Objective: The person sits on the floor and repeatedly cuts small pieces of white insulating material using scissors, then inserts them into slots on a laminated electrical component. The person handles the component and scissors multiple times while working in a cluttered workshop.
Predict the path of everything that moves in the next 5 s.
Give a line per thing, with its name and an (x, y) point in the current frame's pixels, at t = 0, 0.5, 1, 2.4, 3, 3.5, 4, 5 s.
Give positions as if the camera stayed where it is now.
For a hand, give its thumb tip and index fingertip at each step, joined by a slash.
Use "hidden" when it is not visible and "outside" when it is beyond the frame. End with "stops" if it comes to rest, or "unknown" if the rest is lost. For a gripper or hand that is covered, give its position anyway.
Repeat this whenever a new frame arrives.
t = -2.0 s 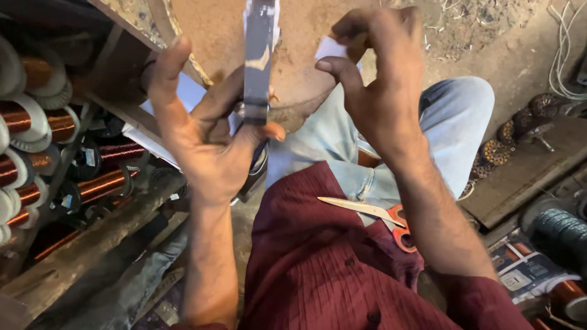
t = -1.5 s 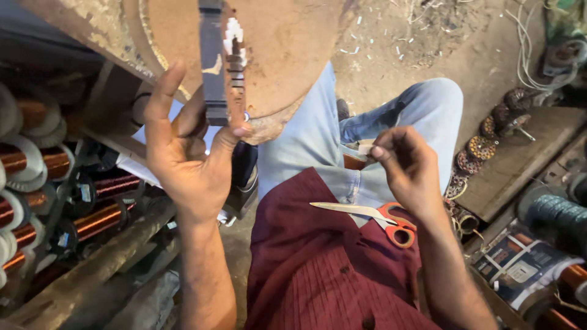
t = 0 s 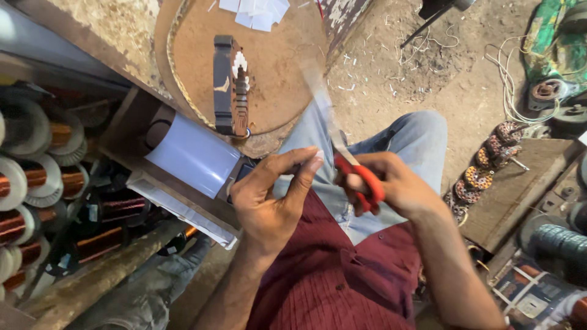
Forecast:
laminated steel motor stator: (230, 87) (230, 87) (230, 87) (230, 87) (225, 77) (218, 31) (218, 27) (228, 87)
red-handled scissors: (341, 151) (410, 155) (358, 182) (359, 223) stops
small white insulation piece: (319, 155) (322, 147) (352, 140) (319, 193) (264, 81) (244, 63) hidden hidden
left hand: (314, 164)/(306, 150) (323, 151)/(320, 135) (352, 148)/(349, 128) (312, 206)/(312, 196) (242, 120)/(206, 71) (225, 71)/(203, 28) (222, 60)/(203, 20) (225, 140)/(194, 123)
right hand: (351, 186)/(339, 182) (372, 194)/(378, 179) (339, 234)/(349, 205) (335, 201)/(327, 191) (274, 95)/(277, 78) (253, 71)/(251, 54) (260, 65)/(283, 26) (286, 42)/(292, 48)

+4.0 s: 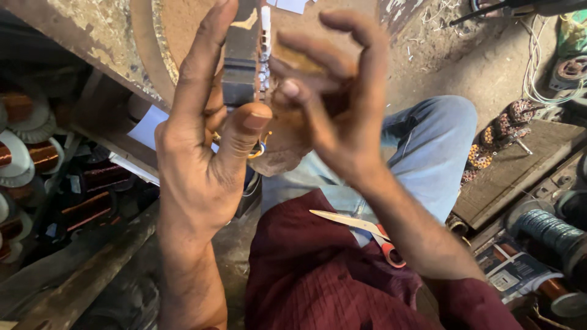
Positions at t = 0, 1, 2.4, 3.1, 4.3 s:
laminated steel motor stator: (246, 50) (250, 121) (249, 121) (249, 113) (251, 116)
left hand: (255, 120)/(216, 21) (245, 193)/(204, 173) (226, 169)/(183, 113) (250, 160)/(202, 97) (240, 170)/(193, 105)
right hand: (292, 81)/(330, 24) (324, 37)/(330, 44) (280, 137)/(285, 123) (278, 144)/(277, 132) (312, 93)/(312, 52)

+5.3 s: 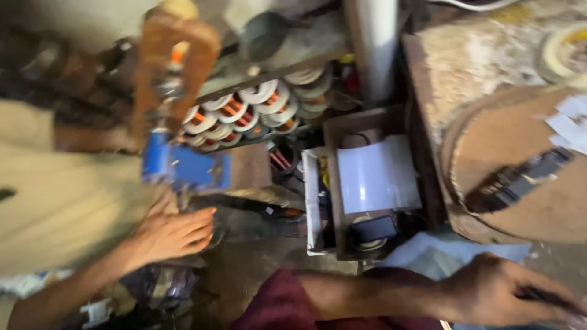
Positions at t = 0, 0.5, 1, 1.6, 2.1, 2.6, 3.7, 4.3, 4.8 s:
laminated steel motor stator: (521, 180) (521, 180) (521, 180) (521, 180) (521, 180) (521, 180) (516, 172) (522, 172) (508, 184)
small white insulation piece: (584, 258) outside outside outside outside (472, 281) hidden hidden hidden
left hand: (561, 316)/(565, 301) (572, 313)/(582, 300) outside outside outside (458, 279)/(465, 276) (539, 179)/(519, 147) (537, 194)/(513, 141) outside/(576, 325)
right hand: (495, 296)/(502, 291) outside outside outside outside (474, 311)/(484, 291) (533, 201)/(556, 195) outside outside

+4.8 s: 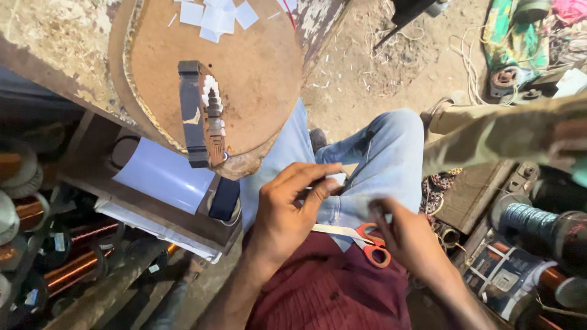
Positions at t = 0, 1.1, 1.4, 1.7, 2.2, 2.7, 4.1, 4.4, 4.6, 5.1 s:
laminated steel motor stator: (202, 115) (202, 115) (202, 115) (202, 115) (202, 115) (202, 115) hidden (222, 98) (212, 100) (215, 100)
red-handled scissors: (353, 234) (346, 199) (356, 199) (348, 234) stops
small white insulation piece: (343, 172) (344, 164) (332, 163) (353, 177) (342, 208) (294, 187) hidden hidden hidden hidden
left hand: (330, 185)/(333, 167) (344, 174)/(339, 152) (333, 169)/(330, 146) (343, 193)/(344, 177) (324, 212)/(329, 205) (278, 204)/(272, 192) unknown
right hand: (373, 222)/(374, 211) (337, 250)/(353, 234) (361, 251)/(361, 235) (371, 212)/(371, 186) (358, 216)/(353, 207) (310, 201)/(306, 179) (234, 122)/(224, 91) (248, 106)/(253, 79) (250, 104)/(259, 73) (260, 119)/(267, 80)

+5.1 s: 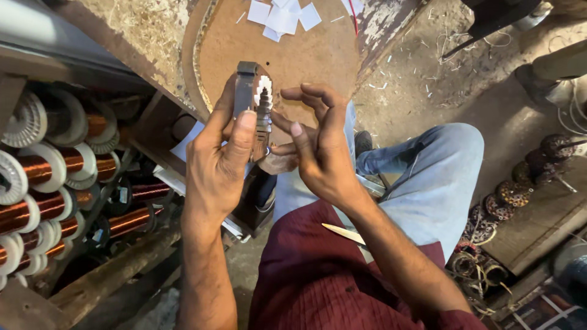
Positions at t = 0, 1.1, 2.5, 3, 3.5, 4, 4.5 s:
laminated steel motor stator: (253, 105) (246, 122) hidden hidden (251, 106) (252, 120) (241, 110)
small white insulation piece: hidden (385, 162) hidden (367, 204) (355, 209) (358, 198) (349, 198)
left hand: (251, 116)/(236, 77) (250, 171)/(208, 139) unknown
right hand: (296, 127)/(310, 89) (387, 163)/(389, 146) (361, 232)/(359, 210) (368, 219)/(372, 206) (363, 223)/(366, 208) (362, 209)/(364, 197) (353, 208)/(353, 195)

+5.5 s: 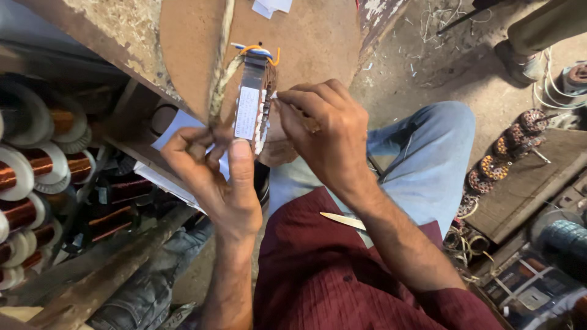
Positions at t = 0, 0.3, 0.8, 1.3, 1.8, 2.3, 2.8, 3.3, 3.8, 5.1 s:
laminated steel motor stator: (253, 105) (251, 103) (242, 100) (249, 103) (246, 105) (246, 106) (245, 102) (252, 114) stops
red-handled scissors: (353, 223) (353, 223) (353, 223) (353, 223) (353, 223) (353, 223) (353, 223) (353, 223) (366, 230) (402, 191)
small white insulation piece: hidden hidden hidden hidden hidden hidden hidden (344, 115) (387, 184) (444, 167)
left hand: (242, 145)/(195, 128) (248, 144)/(187, 102) (249, 148)/(174, 87) (252, 149)/(185, 84) (245, 157)/(176, 96) (237, 160)/(174, 97) (241, 158)/(181, 99) (293, 176)/(266, 138) (381, 178)/(387, 169) (444, 174)/(445, 150)
right hand: (284, 105)/(285, 91) (283, 114)/(274, 99) (291, 107)/(306, 86) (301, 111)/(324, 60) (279, 85)/(249, 28) (278, 73)/(258, 36) outside (355, 117)/(392, 56) (393, 254)/(401, 239) (375, 246)/(383, 204)

